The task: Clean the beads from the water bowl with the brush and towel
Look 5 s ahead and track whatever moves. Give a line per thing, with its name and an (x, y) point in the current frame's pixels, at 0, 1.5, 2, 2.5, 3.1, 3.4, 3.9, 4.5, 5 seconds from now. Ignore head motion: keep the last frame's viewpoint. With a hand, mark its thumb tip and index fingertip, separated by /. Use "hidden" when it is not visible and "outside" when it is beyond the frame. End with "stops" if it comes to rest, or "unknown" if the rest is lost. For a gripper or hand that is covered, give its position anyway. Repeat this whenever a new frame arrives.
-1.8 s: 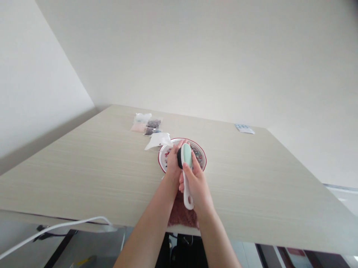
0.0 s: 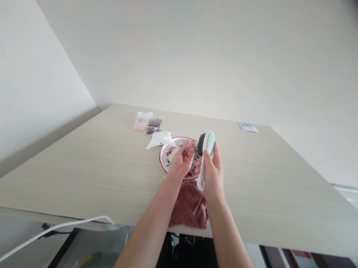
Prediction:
white and mint scrub brush: (205, 156) (195, 161) (189, 168) (195, 160) (198, 168) (190, 166) (194, 165) (191, 166) (215, 154)
right hand: (205, 151)/(214, 143) (189, 157)/(198, 147) (188, 157)/(196, 148) (189, 156)/(199, 146) (195, 160)/(201, 149) (187, 158)/(195, 148) (190, 159)/(199, 149) (190, 159)/(198, 148) (208, 156)/(226, 145)

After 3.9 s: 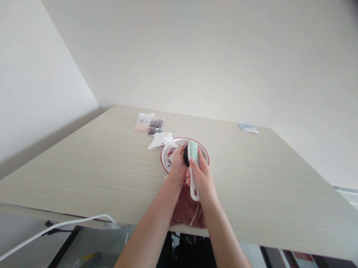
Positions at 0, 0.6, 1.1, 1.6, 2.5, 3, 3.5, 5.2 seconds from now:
white and mint scrub brush: (193, 166) (190, 167) (214, 156) (224, 165) (226, 176) (228, 182) stops
dusty pink towel: (187, 206) (187, 206) (187, 206) (187, 206) (187, 206) (194, 227) (193, 236) (215, 258)
left hand: (184, 145)/(193, 138) (182, 144)/(190, 139) (181, 146)/(185, 143) (179, 142)/(176, 158) (207, 187)/(196, 202) (203, 189)/(200, 195) (183, 183)/(187, 182) (195, 181)/(195, 198)
right hand: (189, 160)/(199, 150) (189, 160)/(198, 149) (208, 158)/(225, 147) (225, 179)/(221, 165) (224, 178)/(224, 172) (207, 197)/(200, 194) (187, 209)/(190, 181) (213, 185)/(192, 174)

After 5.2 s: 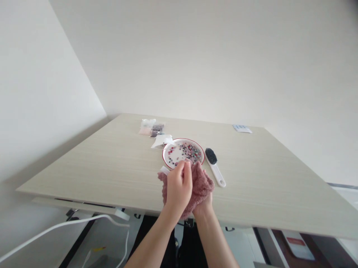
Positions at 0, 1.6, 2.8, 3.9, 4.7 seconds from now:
dusty pink towel: (194, 188) (200, 165) (186, 174) (186, 161) (190, 164)
left hand: (189, 164)/(190, 177) (172, 169)/(190, 164) (185, 166)/(189, 162) (186, 165)/(189, 158) (190, 172)/(191, 161)
right hand: (205, 170)/(188, 163) (204, 154)/(204, 147) (191, 166)/(192, 165) (189, 163)/(189, 163) (193, 162)/(193, 164)

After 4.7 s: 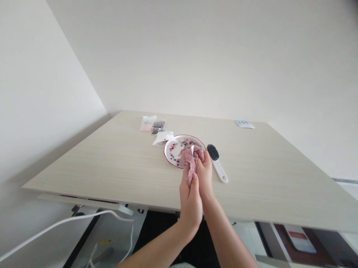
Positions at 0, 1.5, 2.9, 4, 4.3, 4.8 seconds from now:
dusty pink towel: (191, 161) (192, 165) (190, 166) (192, 168) (191, 172) (192, 175)
left hand: (191, 168)/(191, 158) (184, 161)/(184, 152) (187, 164)/(189, 156) (185, 163)/(189, 157) (181, 165)/(185, 159) (186, 164)/(183, 155)
right hand: (194, 158)/(194, 160) (204, 156)/(202, 154) (197, 157)/(198, 154) (195, 158)/(196, 156) (201, 164)/(202, 161) (203, 166)/(197, 162)

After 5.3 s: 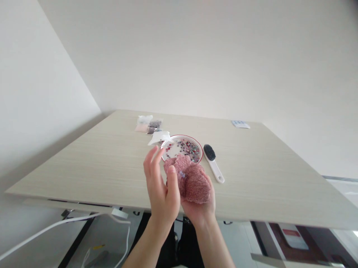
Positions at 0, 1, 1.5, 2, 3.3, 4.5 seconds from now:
dusty pink towel: (189, 179) (180, 178) (179, 184) (181, 185) (178, 188) (179, 188)
right hand: (202, 171)/(192, 162) (171, 179)/(172, 165) (177, 181)/(173, 173) (192, 171)/(189, 165) (192, 178)/(194, 181) (179, 180)/(177, 185)

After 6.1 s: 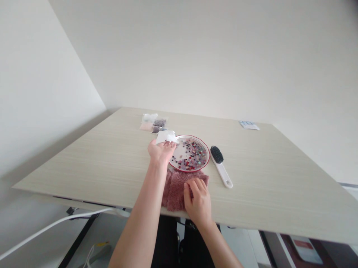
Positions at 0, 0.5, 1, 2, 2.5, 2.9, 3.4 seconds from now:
right hand: (187, 185)/(184, 190) (212, 161)/(211, 159) (221, 159)/(220, 156) stops

